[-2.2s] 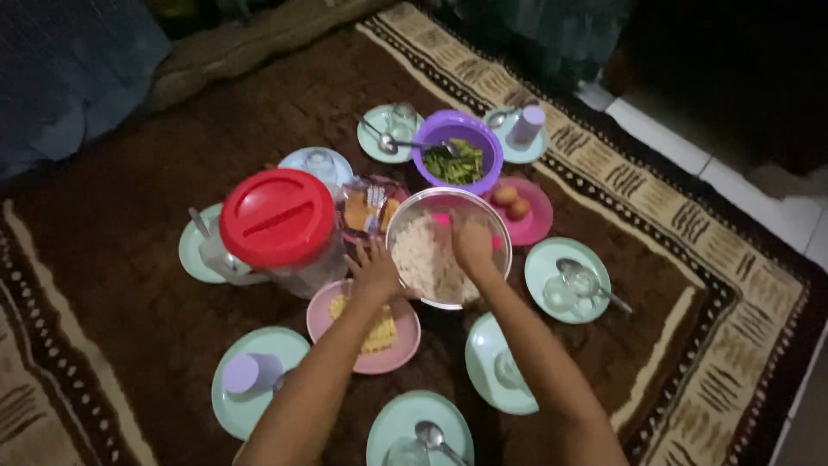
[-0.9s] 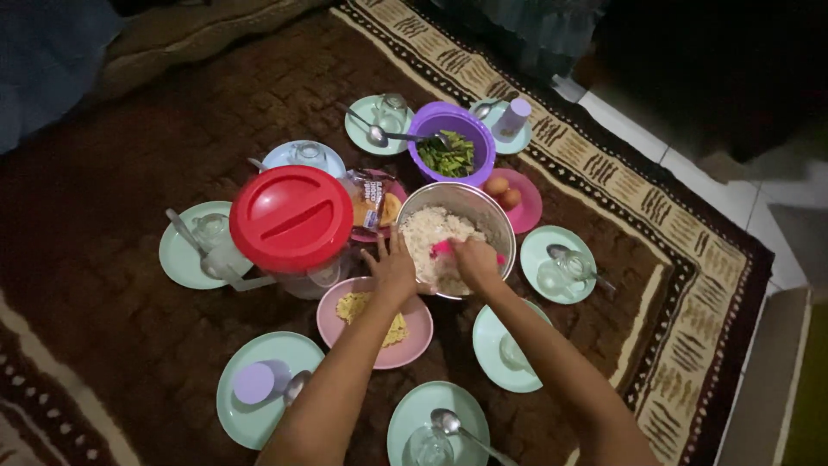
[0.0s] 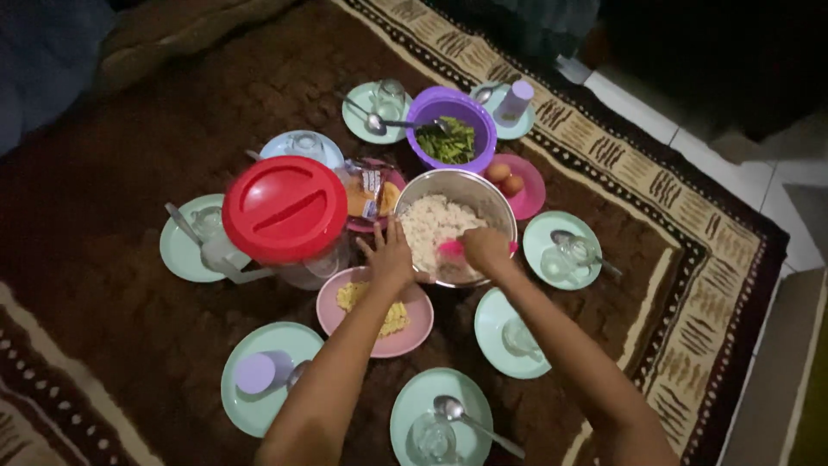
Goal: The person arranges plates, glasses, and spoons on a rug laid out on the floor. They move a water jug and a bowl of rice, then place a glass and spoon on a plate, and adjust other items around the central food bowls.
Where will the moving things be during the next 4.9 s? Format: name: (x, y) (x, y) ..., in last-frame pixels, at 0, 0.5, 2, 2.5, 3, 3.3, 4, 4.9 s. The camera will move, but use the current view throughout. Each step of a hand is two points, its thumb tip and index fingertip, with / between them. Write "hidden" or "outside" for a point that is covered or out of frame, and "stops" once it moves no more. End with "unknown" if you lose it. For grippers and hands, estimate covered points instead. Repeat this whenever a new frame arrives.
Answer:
left hand: (421, 277)/(396, 221) (425, 265)/(404, 218) (566, 293)/(580, 250) (563, 296)/(566, 250) (570, 296)/(566, 250) (542, 301)/(536, 269) (534, 327)/(520, 301) (477, 335)/(454, 325)
right hand: (471, 237)/(471, 246) (470, 252)/(468, 250) (579, 246)/(579, 243) (567, 248)/(565, 244) (565, 244)/(562, 242) (589, 230)/(591, 218) (530, 295)/(524, 290) (532, 277)/(525, 271)

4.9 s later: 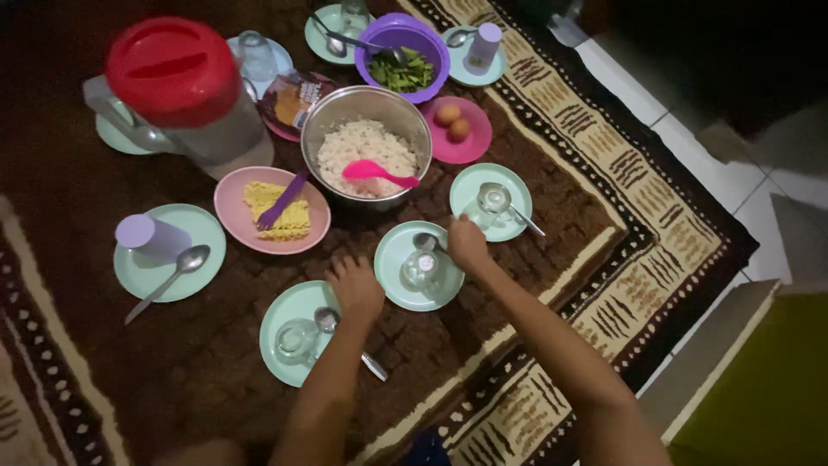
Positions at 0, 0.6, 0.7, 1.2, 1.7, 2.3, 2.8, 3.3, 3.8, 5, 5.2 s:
left hand: (376, 275)/(359, 261) (351, 296)/(346, 286) (348, 291)/(343, 286) (315, 288)/(314, 290) (285, 295)/(281, 293) (299, 298)/(293, 302) (310, 294)/(299, 294) (265, 220)/(267, 222) (284, 213)/(286, 198) (329, 161)/(296, 144) (342, 145)/(312, 124)
right hand: (454, 234)/(452, 229) (462, 242)/(467, 244) (453, 234)/(457, 234) (373, 307)/(378, 307) (367, 299)/(375, 307) (346, 319)/(356, 318) (348, 307)/(358, 308) (306, 238)/(305, 234) (333, 132)/(344, 130) (311, 135)/(314, 103) (323, 115)/(325, 85)

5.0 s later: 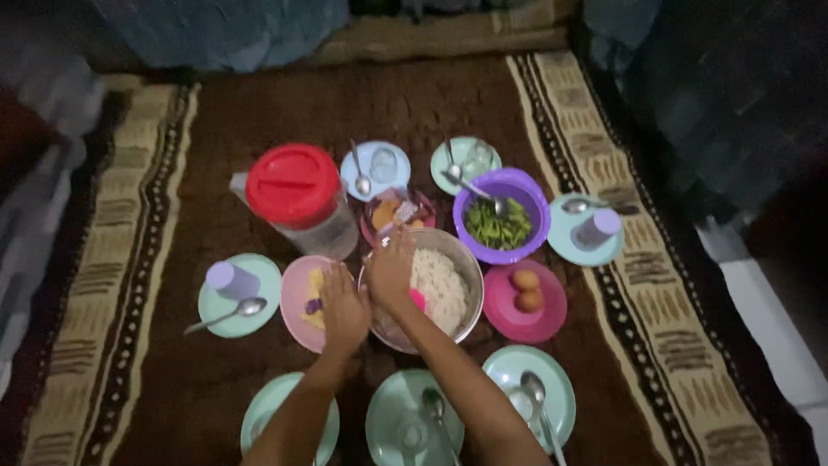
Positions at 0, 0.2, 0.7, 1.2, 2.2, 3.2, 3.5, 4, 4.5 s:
left hand: (364, 290)/(343, 265) (386, 276)/(368, 250) (377, 295)/(358, 261) (374, 297)/(353, 263) (369, 305)/(354, 267) (408, 314)/(391, 275) (408, 312)/(393, 272) (464, 337)/(457, 290) (388, 310)/(371, 271)
right hand: (362, 259)/(378, 233) (382, 244)/(397, 218) (379, 253)/(395, 224) (375, 252)/(389, 218) (430, 273)/(455, 244) (532, 308)/(548, 296) (533, 304)/(554, 291) (525, 302)/(564, 283) (451, 263)/(481, 235)

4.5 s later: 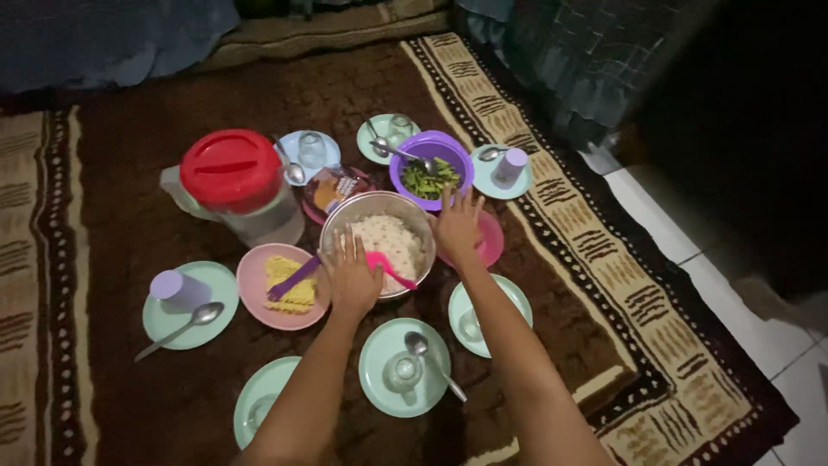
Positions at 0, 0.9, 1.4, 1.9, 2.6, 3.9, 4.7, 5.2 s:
left hand: (382, 267)/(357, 236) (375, 259)/(368, 222) (382, 328)/(387, 292) (329, 344)/(341, 289) (329, 318)/(345, 286) (249, 385)/(263, 343) (266, 392)/(263, 357) (231, 376)/(249, 339)
right hand: (425, 217)/(446, 186) (415, 228)/(442, 210) (475, 329)/(492, 319) (318, 324)/(348, 309) (335, 343)/(360, 305) (327, 376)/(348, 348) (301, 393)/(331, 365) (289, 395)/(325, 369)

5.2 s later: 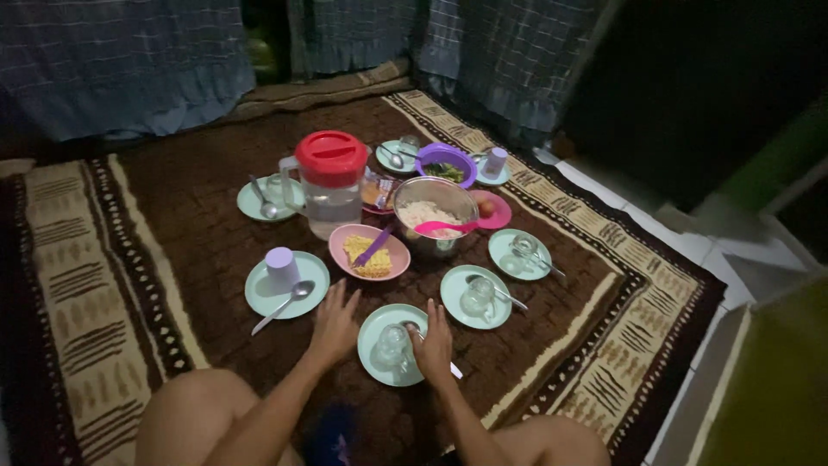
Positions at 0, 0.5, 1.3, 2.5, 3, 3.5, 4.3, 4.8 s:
left hand: (352, 323)/(359, 290) (356, 329)/(355, 298) (353, 333)/(352, 303) (352, 338)/(353, 300) (351, 340)/(353, 300) (349, 337)/(352, 296) (365, 346)/(374, 304) (368, 342)/(374, 300)
right hand: (406, 325)/(430, 298) (407, 328)/(429, 300) (405, 331)/(425, 304) (402, 331)/(425, 311) (401, 333)/(423, 313) (402, 333)/(431, 305) (390, 342)/(409, 314) (392, 345)/(402, 326)

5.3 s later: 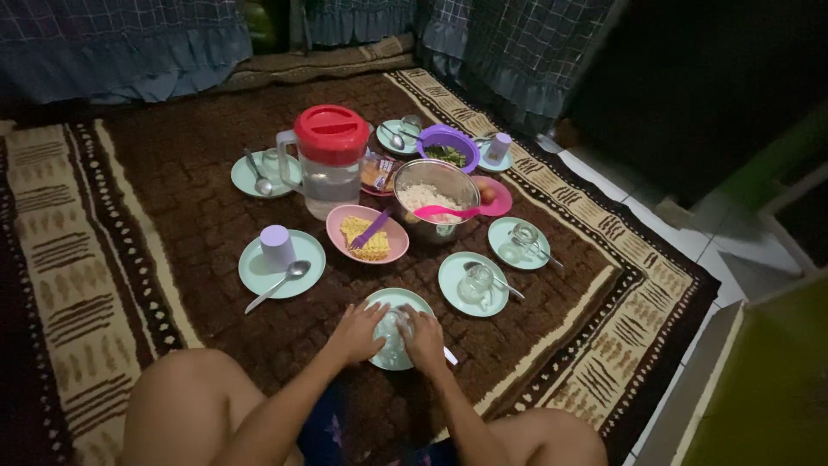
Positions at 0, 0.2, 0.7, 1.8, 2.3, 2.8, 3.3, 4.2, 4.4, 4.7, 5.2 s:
metal spoon: (426, 333) (419, 325) (417, 327) (411, 316) (414, 315) (413, 315) (412, 314) (411, 323) stops
right hand: (397, 321)/(402, 304) (423, 326)/(428, 311) (424, 343)/(425, 338) (411, 326)/(410, 321) (415, 327)/(410, 315) (418, 325)/(413, 318) (416, 325)/(411, 317) (413, 331)/(410, 322) (420, 333)/(415, 323) (423, 338)/(418, 329) (426, 341)/(422, 333)

